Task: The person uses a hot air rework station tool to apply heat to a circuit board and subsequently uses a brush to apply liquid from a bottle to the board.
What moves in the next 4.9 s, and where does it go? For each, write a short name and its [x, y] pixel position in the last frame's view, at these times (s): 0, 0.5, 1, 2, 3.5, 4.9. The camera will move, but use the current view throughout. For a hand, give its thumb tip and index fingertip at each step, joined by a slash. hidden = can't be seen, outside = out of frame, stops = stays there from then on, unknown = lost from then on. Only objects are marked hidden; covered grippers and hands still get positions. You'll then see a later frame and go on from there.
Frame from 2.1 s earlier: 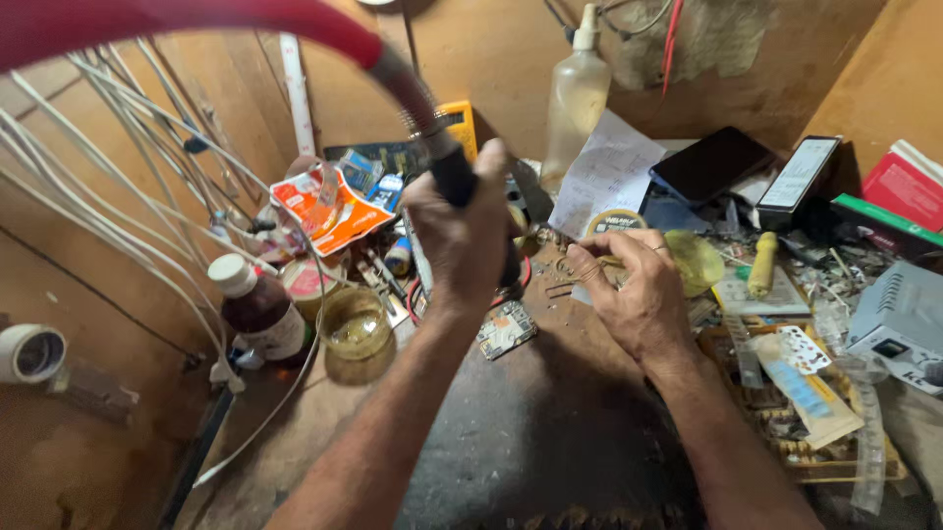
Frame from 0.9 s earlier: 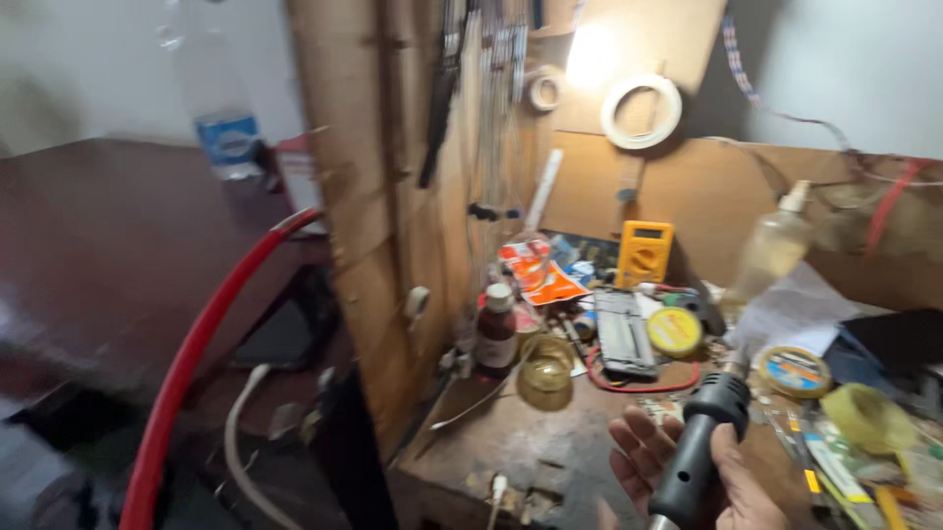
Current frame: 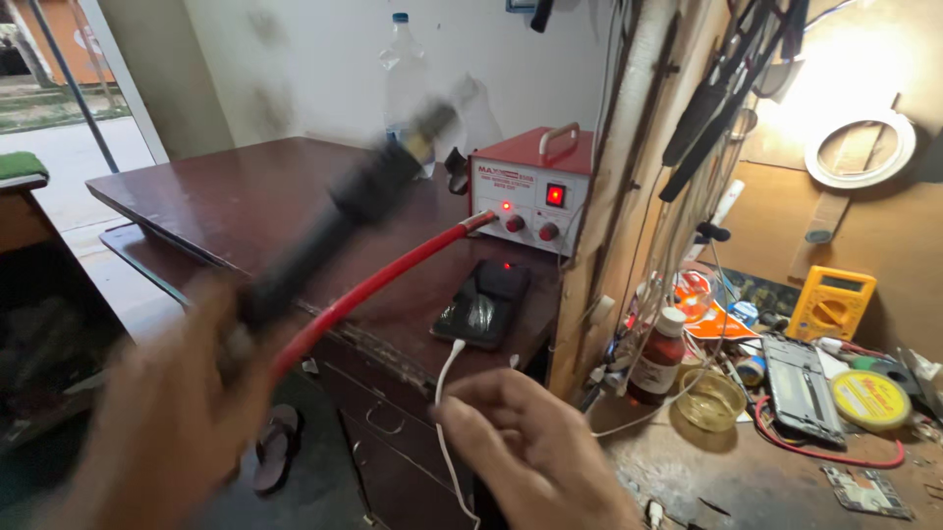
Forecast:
black hot air gun with red hose: [332, 228] [397, 114] [463, 140] [462, 150] hidden hidden
left hand: [286, 342]/[249, 314] [382, 135]/[356, 144] [454, 167]/[439, 163] [405, 220]/[396, 157] outside/[885, 469] [873, 517]/[886, 464]
right hand: [458, 413]/[451, 404] [513, 351]/[531, 309] [447, 299]/[481, 240] [495, 329]/[534, 220] outside outside

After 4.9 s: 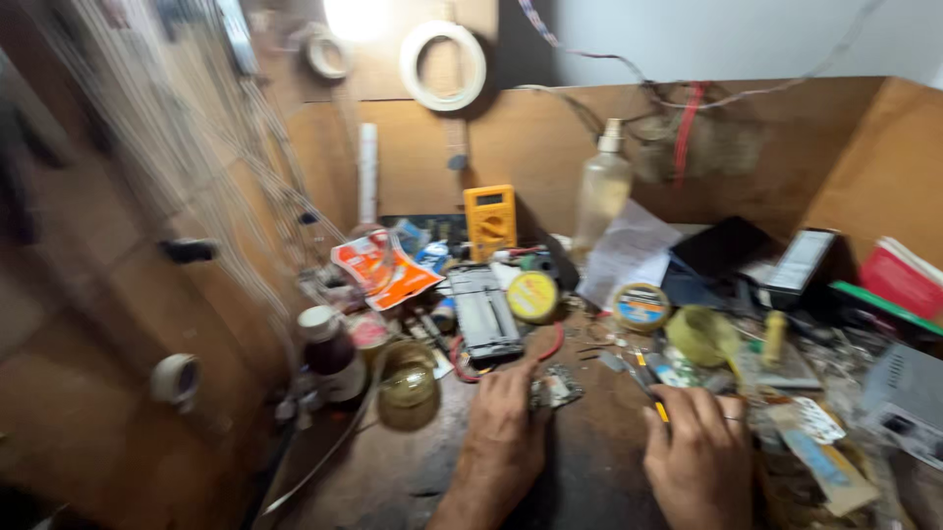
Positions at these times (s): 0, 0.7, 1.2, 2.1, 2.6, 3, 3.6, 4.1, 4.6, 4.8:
worn white toothbrush: hidden hidden hidden hidden hidden hidden [414, 194] [455, 202] [554, 277] [559, 280]
orange and white plastic packet: [386, 271] [386, 271] [386, 271] [354, 254] [369, 260] [381, 264] [401, 271] stops
left hand: [539, 409]/[530, 362] [537, 407]/[530, 368] [434, 306]/[434, 303] [421, 268]/[402, 253] [417, 259]/[407, 249] [422, 256]/[407, 229] [417, 216]/[408, 210] [472, 224]/[476, 201] [530, 261]/[546, 268] [543, 278]/[548, 282]
right hand: [646, 413]/[655, 388] [630, 393]/[637, 367] [624, 387]/[639, 366] [641, 383]/[653, 373] [641, 385]/[652, 377] [641, 388]/[652, 380] [646, 387]/[655, 380] [640, 375]/[645, 367] [581, 312]/[587, 298] [594, 318]/[599, 301]

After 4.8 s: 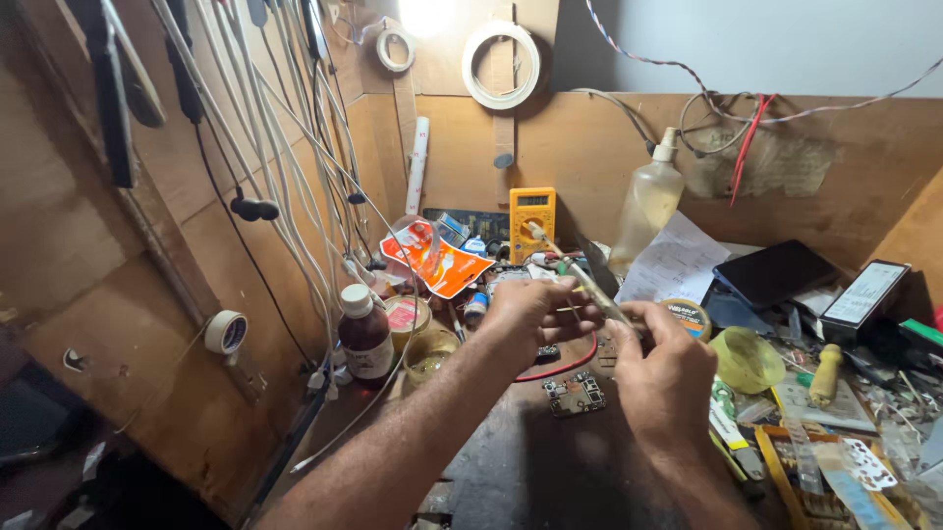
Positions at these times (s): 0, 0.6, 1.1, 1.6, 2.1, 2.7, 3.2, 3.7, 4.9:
translucent plastic bottle: [647, 213] [647, 213] [654, 208] [640, 166] [538, 303] [505, 328] [516, 329] [505, 337] [515, 328]
spray nozzle bottle cap: [666, 146] [666, 146] [670, 149] [655, 93] [545, 209] [507, 255] [525, 257] hidden [526, 273]
worn white toothbrush: [586, 284] [675, 286] [741, 279] [723, 285] [709, 305] [704, 312] [568, 213] [457, 248] [491, 232]
left hand: [571, 281]/[576, 287] [532, 243]/[507, 228] [691, 215]/[633, 192] [672, 170]/[610, 126] [579, 316]/[533, 249] [540, 337]/[499, 286] [551, 337]/[502, 281] [543, 344]/[482, 285] [561, 329]/[507, 279]
right hand: [617, 325]/[624, 309] [672, 352]/[661, 340] [708, 350]/[699, 325] [700, 348]/[688, 344] [695, 347]/[685, 347] [673, 361]/[678, 350] [542, 240]/[568, 240] [483, 281]/[517, 271] [502, 285]/[513, 271]

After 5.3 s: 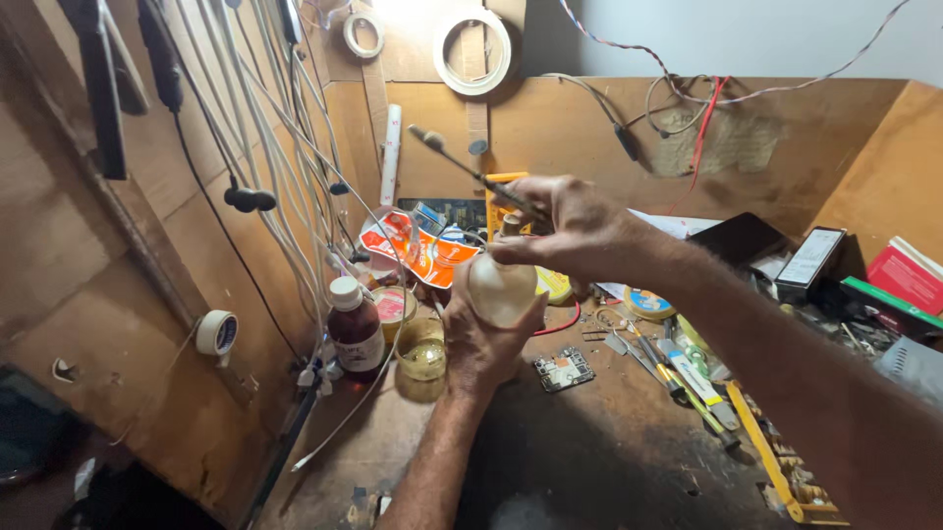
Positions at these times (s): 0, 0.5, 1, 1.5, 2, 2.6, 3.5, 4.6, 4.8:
translucent plastic bottle: [501, 297] [504, 299] [512, 295] [518, 298] [518, 303] [512, 300] [536, 264] [501, 300] [503, 304]
spray nozzle bottle cap: [513, 228] [523, 229] [532, 230] [532, 244] [540, 237] [652, 319] [613, 310] stops
worn white toothbrush: [489, 184] [480, 195] [513, 195] [511, 216] [514, 201] [671, 275] [704, 262] [659, 273] [646, 281]
left hand: [546, 298]/[490, 255] [549, 301]/[492, 254] [558, 303]/[499, 252] [561, 303]/[505, 256] [562, 307]/[505, 259] [561, 312]/[501, 256] [544, 305]/[543, 226] [553, 319]/[489, 267] [551, 320]/[486, 269]
right hand: [486, 253]/[500, 241] [495, 250]/[501, 214] [498, 258]/[523, 190] [502, 255]/[487, 197] [522, 238]/[527, 206] [638, 318]/[672, 301] [731, 317]/[723, 285] [667, 288]/[679, 290] [668, 257]/[677, 228]

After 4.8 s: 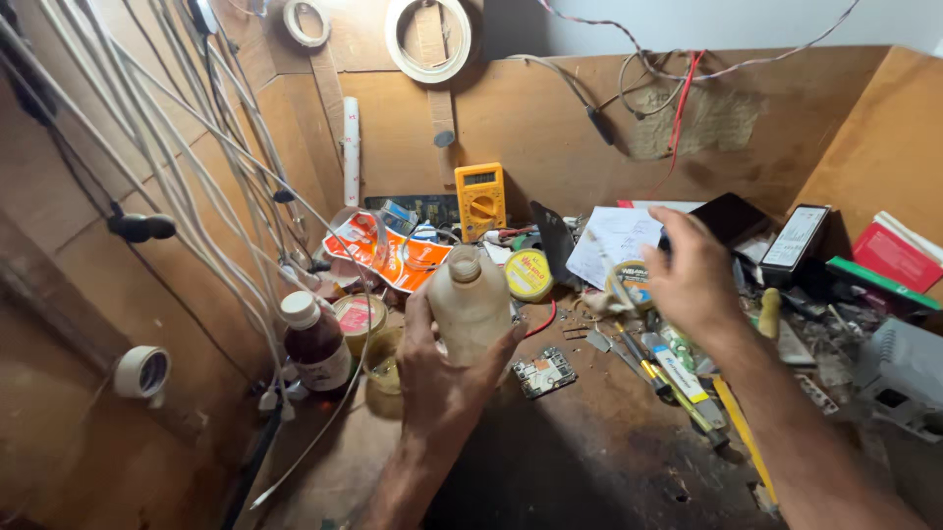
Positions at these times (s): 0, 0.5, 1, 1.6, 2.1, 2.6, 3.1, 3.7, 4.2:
translucent plastic bottle: [469, 311] [472, 317] [473, 325] [471, 327] [470, 321] [470, 322] [492, 266] [491, 253] [491, 253]
worn white toothbrush: [619, 284] [587, 291] stops
green and white toothbrush: hidden hidden hidden [692, 334] [714, 248] [588, 287] [606, 272] stops
left hand: [521, 326]/[448, 273] [520, 333]/[444, 281] [522, 337]/[440, 288] [521, 335]/[441, 288] [514, 337]/[440, 285] [505, 338]/[443, 283] [511, 288]/[499, 221] [480, 276]/[528, 216] [476, 275]/[529, 215]
right hand: [647, 245]/[655, 214] [732, 318]/[740, 312] [675, 346]/[699, 347] [687, 326]/[693, 327] [714, 258]/[719, 247] [636, 296]/[609, 266] [642, 297]/[627, 253] [657, 304]/[629, 264] [638, 304]/[625, 266]

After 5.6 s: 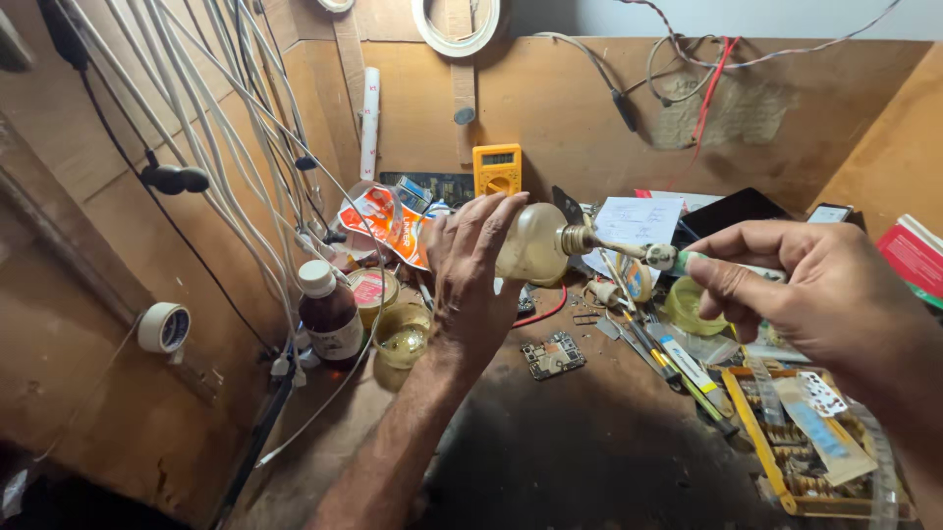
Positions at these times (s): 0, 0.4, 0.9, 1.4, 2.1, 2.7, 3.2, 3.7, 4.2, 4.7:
translucent plastic bottle: [516, 244] [514, 250] [483, 303] [480, 313] stops
spray nozzle bottle cap: [604, 291] [604, 291] [604, 291] [604, 291] [606, 287] [534, 201] [485, 216] [485, 228] [485, 237] [483, 236]
green and white toothbrush: [666, 258] [676, 243] [663, 296] [691, 289] [623, 273] [606, 175] [549, 175] [504, 186] [502, 210] [493, 208]
left hand: [530, 264]/[522, 196] [544, 288]/[502, 196] [535, 320]/[461, 259] [527, 329]/[451, 278] stops
right hand: [702, 265]/[689, 268] [727, 255]/[712, 258] [701, 311]/[689, 325] [696, 311]/[676, 307] [613, 285]/[621, 280] [550, 216]/[553, 214] [481, 229]/[490, 216] [473, 259]/[471, 211] [465, 273]/[461, 220] [457, 264]/[479, 240]

